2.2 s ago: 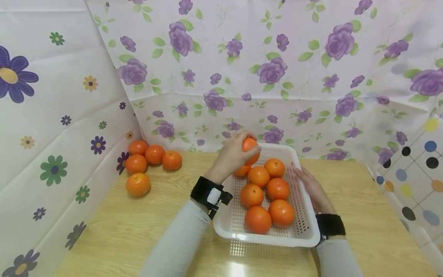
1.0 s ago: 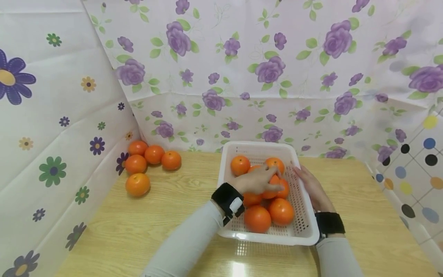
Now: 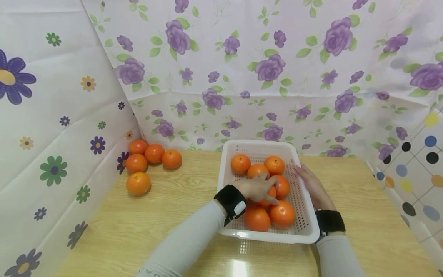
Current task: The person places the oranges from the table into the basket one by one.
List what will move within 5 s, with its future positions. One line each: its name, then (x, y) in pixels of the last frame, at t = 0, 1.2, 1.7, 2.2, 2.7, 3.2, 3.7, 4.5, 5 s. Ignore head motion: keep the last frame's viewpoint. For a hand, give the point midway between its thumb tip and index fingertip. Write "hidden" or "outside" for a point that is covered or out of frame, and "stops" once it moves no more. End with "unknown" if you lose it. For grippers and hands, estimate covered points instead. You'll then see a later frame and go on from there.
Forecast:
left hand: (275, 192) (272, 197) (269, 200) (270, 198) (274, 184) (258, 154) (230, 142) (192, 145) (150, 150)

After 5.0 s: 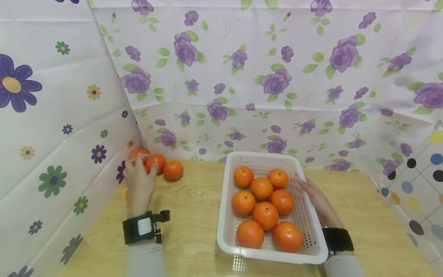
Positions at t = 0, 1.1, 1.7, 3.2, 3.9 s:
yellowish orange: (136, 195) (137, 191) (139, 190) (153, 178) (175, 170)
left hand: (152, 159) (147, 181) (149, 186) (159, 169) (179, 160)

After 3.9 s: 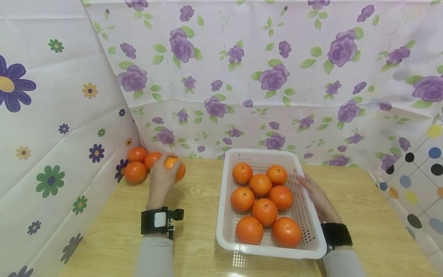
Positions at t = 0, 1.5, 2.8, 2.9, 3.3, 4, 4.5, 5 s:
yellowish orange: (173, 168) (195, 167) (243, 159) (244, 159) (247, 161) (254, 161) (259, 162) (260, 162)
left hand: (178, 158) (196, 151) (249, 152) (251, 152) (255, 156) (260, 158) (267, 159) (267, 160)

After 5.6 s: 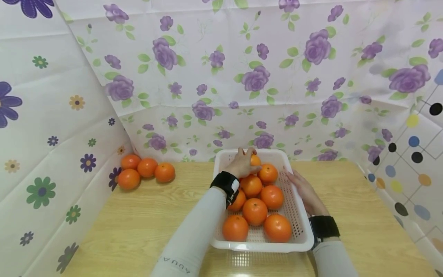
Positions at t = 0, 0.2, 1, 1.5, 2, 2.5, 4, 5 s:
left hand: (255, 160) (256, 159) (250, 150) (233, 138) (218, 134) (190, 133) (158, 151) (167, 161)

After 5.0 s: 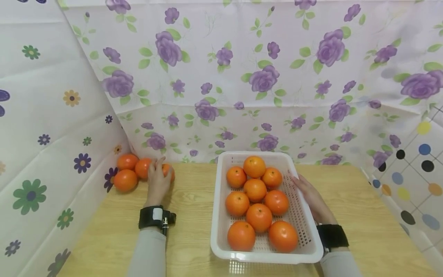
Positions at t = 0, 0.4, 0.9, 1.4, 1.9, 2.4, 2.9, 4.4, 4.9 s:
orange: (165, 174) (165, 174) (166, 175) (166, 178) (167, 179) (167, 176) (174, 169) (188, 166) (195, 170)
left hand: (167, 162) (169, 164) (170, 168) (170, 172) (172, 172) (170, 167) (177, 159) (193, 154) (201, 159)

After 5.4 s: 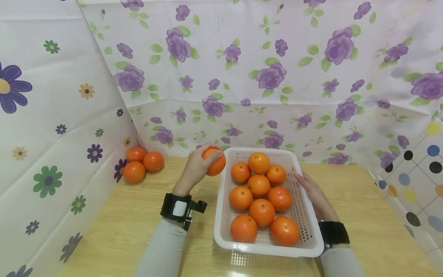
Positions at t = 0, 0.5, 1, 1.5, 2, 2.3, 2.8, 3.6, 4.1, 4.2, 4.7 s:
orange: (213, 162) (222, 157) (232, 155) (238, 153) (242, 157) (242, 159) (242, 163) stops
left hand: (220, 151) (228, 146) (238, 144) (245, 143) (249, 151) (248, 156) (249, 165) (246, 171) (247, 172) (247, 171) (248, 165)

